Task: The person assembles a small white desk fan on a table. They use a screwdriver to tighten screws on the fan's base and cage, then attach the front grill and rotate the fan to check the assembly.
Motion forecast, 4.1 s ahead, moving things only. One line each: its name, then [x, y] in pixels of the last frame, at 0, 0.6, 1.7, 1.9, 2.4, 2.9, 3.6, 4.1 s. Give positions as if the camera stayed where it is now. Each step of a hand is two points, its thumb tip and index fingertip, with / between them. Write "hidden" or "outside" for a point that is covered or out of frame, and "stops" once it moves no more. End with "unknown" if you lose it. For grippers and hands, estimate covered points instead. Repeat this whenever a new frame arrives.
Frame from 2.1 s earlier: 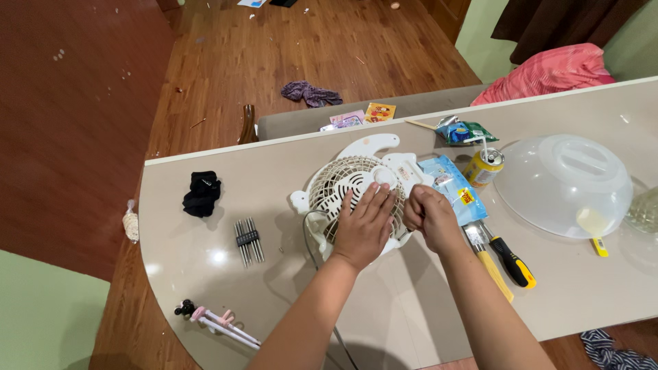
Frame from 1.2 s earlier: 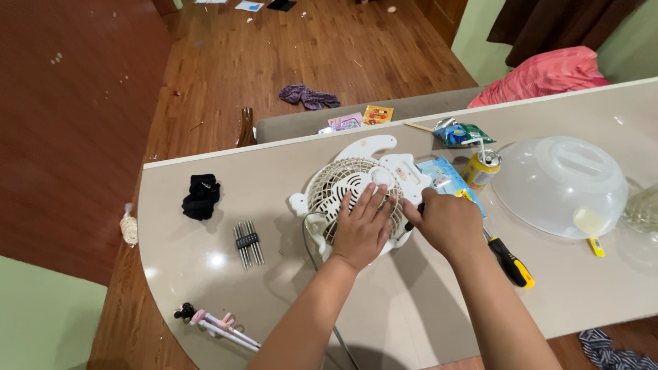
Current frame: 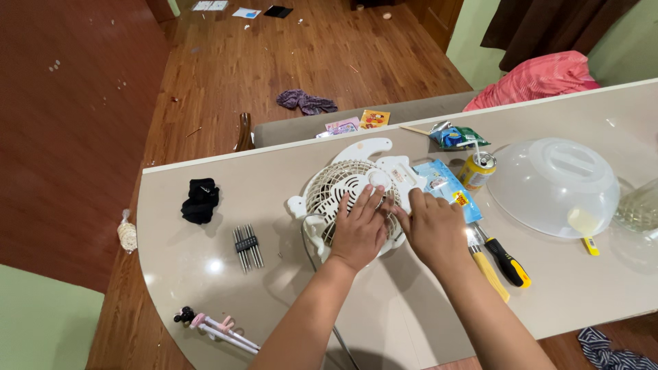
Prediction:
right hand: [396, 210]/[416, 207] [404, 221]/[406, 202] [436, 189]/[411, 205] [425, 181]/[407, 194] [398, 219]/[411, 210] [403, 216]/[426, 212] [416, 218]/[413, 214] [403, 220]/[421, 214]

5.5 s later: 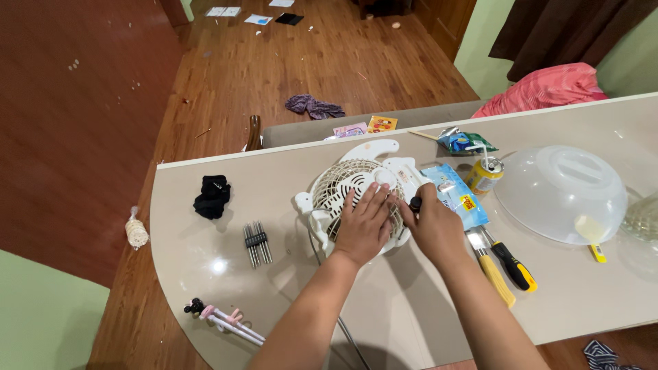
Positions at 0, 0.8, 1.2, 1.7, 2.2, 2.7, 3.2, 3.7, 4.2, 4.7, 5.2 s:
right hand: [402, 207]/[422, 200] [411, 206]/[406, 191] [408, 207]/[420, 189] [403, 205]/[409, 192] [412, 218]/[414, 199] [402, 205]/[419, 200] [417, 218]/[409, 198] [418, 213]/[416, 189] [410, 213]/[411, 181] [404, 212]/[408, 190] [420, 207]/[416, 183]

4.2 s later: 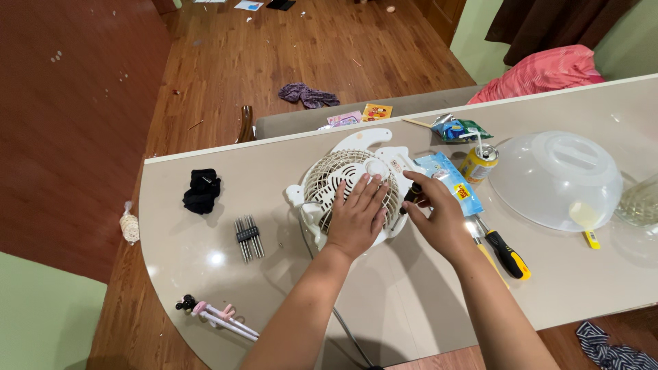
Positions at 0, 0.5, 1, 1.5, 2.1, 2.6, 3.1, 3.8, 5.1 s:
small white desk fan: [351, 192] [350, 192] [350, 191] [348, 190] [349, 189] [348, 190] [349, 191] [364, 198] [348, 194]
black-handled screwdriver with yellow accents: [410, 198] [409, 198] [413, 197] [413, 195] [412, 197] [409, 200] [407, 201] [419, 203] [378, 227]
left hand: [384, 211]/[385, 184] [384, 210]/[387, 183] [384, 210]/[386, 183] [383, 209]/[385, 182] [383, 208]/[385, 181] [382, 209]/[385, 181] [384, 211]/[386, 182] [335, 208]/[324, 184] [360, 208]/[358, 176]
right hand: [405, 206]/[406, 173] [399, 205]/[403, 183] [415, 200]/[411, 175] [414, 195]/[415, 166] [412, 198]/[412, 171] [409, 205]/[408, 176] [408, 207]/[403, 182] [420, 210]/[425, 177] [379, 230]/[376, 216]

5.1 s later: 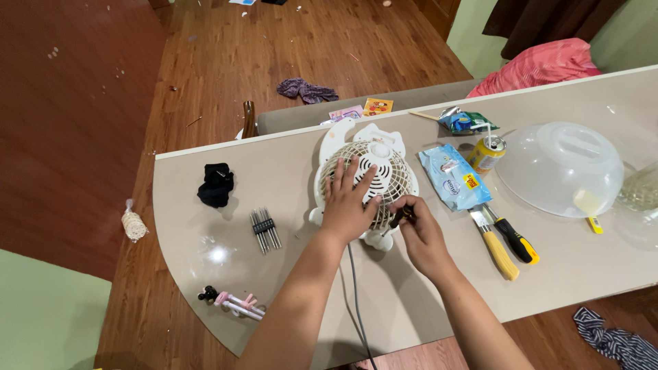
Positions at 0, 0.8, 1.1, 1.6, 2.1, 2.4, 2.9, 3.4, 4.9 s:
black-handled screwdriver with yellow accents: [399, 216] [387, 213] [387, 217] [395, 219] [385, 225] [389, 225] stops
right hand: [400, 218]/[396, 205] [387, 191]/[384, 198] [395, 184]/[389, 201] [389, 207]/[412, 210] [390, 232]/[390, 228] [394, 224]/[381, 213] [395, 186]/[396, 196] [392, 226]/[398, 213] [398, 228]/[395, 220]

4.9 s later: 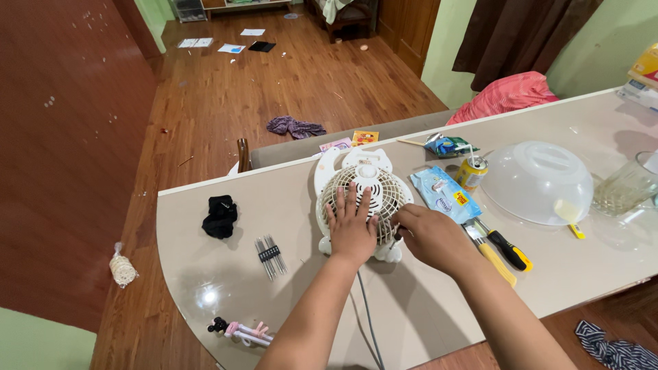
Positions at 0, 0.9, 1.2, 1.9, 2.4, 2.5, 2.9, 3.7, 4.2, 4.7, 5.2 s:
black-handled screwdriver with yellow accents: [398, 232] [400, 230] [397, 230] [402, 229] [406, 226] [403, 225] [391, 227] [398, 222] [399, 217] [406, 220] [406, 217]
right hand: [402, 234]/[399, 226] [403, 232]/[404, 224] [392, 229]/[396, 218] [400, 227]/[403, 215] [404, 222]/[414, 216] [410, 227]/[400, 218] [404, 238]/[390, 217] [392, 227]/[392, 211] [395, 226]/[401, 208] [392, 226]/[398, 207] [404, 224]/[403, 209]

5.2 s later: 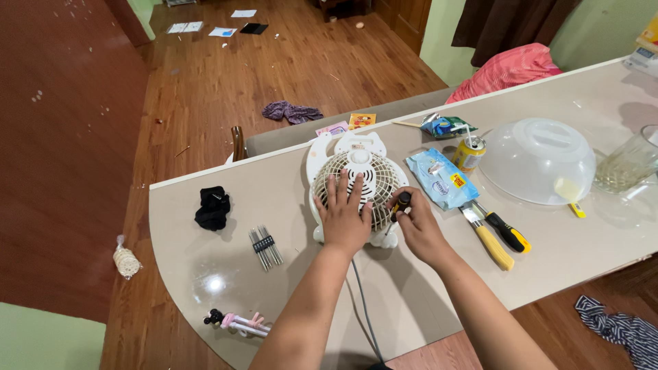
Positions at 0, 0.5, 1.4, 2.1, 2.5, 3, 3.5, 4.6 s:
black-handled screwdriver with yellow accents: [399, 206] [409, 203] [420, 187] [428, 175] [432, 184] [400, 214] [398, 215] [393, 210]
left hand: [368, 205]/[360, 176] [359, 200]/[359, 183] [356, 202]/[345, 184] [351, 203]/[342, 186] [360, 208]/[340, 189] [360, 205]/[342, 188] [366, 208]/[355, 179] [379, 197]/[364, 167]
right hand: [397, 213]/[395, 198] [406, 207]/[415, 189] [414, 191]/[420, 173] [424, 175]/[437, 152] [431, 189]/[454, 162] [395, 226]/[403, 199] [392, 224]/[402, 200] [400, 182]/[401, 207]

